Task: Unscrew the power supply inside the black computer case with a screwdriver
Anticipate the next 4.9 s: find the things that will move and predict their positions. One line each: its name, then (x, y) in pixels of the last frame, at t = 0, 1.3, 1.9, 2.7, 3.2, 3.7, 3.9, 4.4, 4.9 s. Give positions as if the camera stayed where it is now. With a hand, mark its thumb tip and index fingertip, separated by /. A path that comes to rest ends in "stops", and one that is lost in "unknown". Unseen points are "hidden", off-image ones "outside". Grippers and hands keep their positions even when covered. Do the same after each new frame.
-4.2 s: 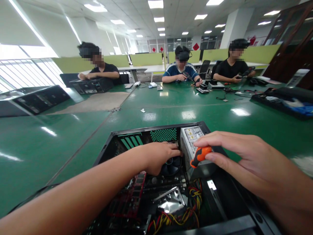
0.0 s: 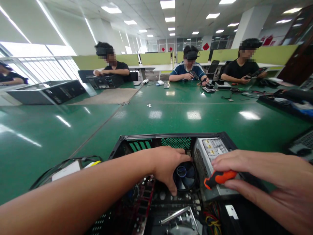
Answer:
orange and black screwdriver: (218, 178) (213, 149) (203, 148) (202, 149) (201, 173) (202, 164) (204, 149) (198, 152) (203, 173)
left hand: (175, 198)/(192, 163) (174, 196)/(188, 160) (174, 193)/(189, 157) (176, 195)/(191, 157) (175, 198)/(187, 161) (173, 196)/(187, 160) (172, 195)/(189, 158) (172, 194)/(188, 158) (175, 197)/(187, 165)
right hand: (227, 182)/(211, 172) (223, 150)/(207, 143) (210, 150)/(196, 139) (210, 151)/(197, 142) (208, 173)/(188, 165) (211, 166)/(193, 152) (215, 154)/(196, 141) (203, 156)/(193, 149) (215, 176)/(195, 164)

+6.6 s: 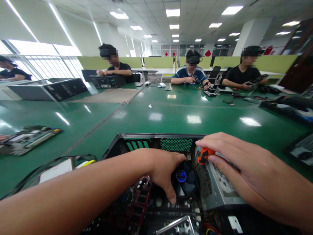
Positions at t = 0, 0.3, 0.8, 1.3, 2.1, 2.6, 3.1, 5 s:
orange and black screwdriver: (204, 155) (203, 156) (206, 177) (206, 181) (202, 180) (207, 155) (204, 156) (208, 170)
right hand: (215, 160)/(197, 150) (212, 160)/(196, 150) (216, 177)/(197, 164) (217, 186)/(194, 179) (216, 179)/(191, 168) (217, 159)/(197, 147) (213, 159)/(195, 148) (218, 174)/(198, 158)

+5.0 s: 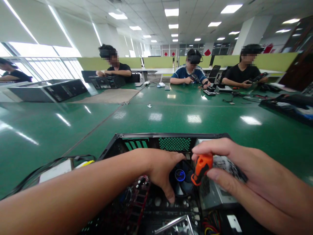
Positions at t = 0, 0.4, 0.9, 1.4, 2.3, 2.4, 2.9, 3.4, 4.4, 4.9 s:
orange and black screwdriver: (202, 168) (204, 154) (200, 155) (205, 155) (198, 175) (197, 175) (198, 178) (202, 185) (202, 155) (202, 157)
right hand: (212, 172)/(192, 156) (214, 157)/(195, 147) (208, 160)/(192, 150) (206, 161)/(196, 153) (208, 178)/(185, 166) (207, 180)/(185, 167) (208, 180)/(182, 163) (204, 194)/(191, 188) (211, 160)/(190, 143) (204, 165)/(194, 155)

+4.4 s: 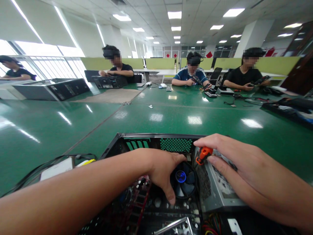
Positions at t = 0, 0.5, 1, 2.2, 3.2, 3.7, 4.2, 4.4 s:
orange and black screwdriver: (203, 154) (204, 157) (206, 174) (209, 155) (205, 155) (203, 158) (207, 180) (204, 182)
left hand: (168, 204)/(189, 161) (167, 206)/(188, 162) (171, 208)/(187, 164) (172, 206)/(189, 162) (169, 207)/(187, 162) (171, 208)/(188, 161) (175, 210)/(189, 164) (172, 210)/(187, 165)
right hand: (213, 160)/(192, 143) (206, 164)/(196, 154) (216, 175)/(192, 159) (217, 159)/(199, 149) (214, 159)/(196, 145) (209, 165)/(195, 152) (219, 183)/(192, 163) (215, 185)/(190, 172)

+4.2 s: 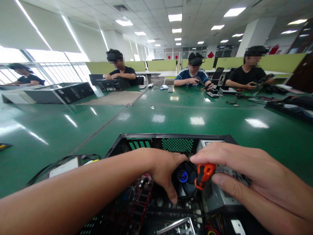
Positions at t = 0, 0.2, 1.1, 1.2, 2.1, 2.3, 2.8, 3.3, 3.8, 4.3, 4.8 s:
orange and black screwdriver: (204, 175) (201, 177) (200, 171) (205, 158) (203, 155) (204, 154) (202, 172) (200, 173) (200, 176) (202, 163) (203, 154)
left hand: (175, 207)/(189, 162) (172, 207)/(188, 164) (172, 206)/(191, 161) (170, 208)/(188, 162) (168, 206)/(188, 163) (168, 205)/(188, 162) (170, 208)/(189, 162) (172, 209)/(189, 164) (171, 208)/(191, 163) (170, 208)/(189, 163) (169, 204)/(188, 160)
right hand: (216, 179)/(190, 159) (212, 180)/(188, 167) (212, 175)/(190, 157) (214, 162)/(197, 148) (205, 161)/(197, 151) (204, 160)/(197, 151) (209, 175)/(187, 155) (209, 175)/(188, 159) (208, 180)/(186, 163) (211, 165)/(191, 151) (212, 158)/(193, 143)

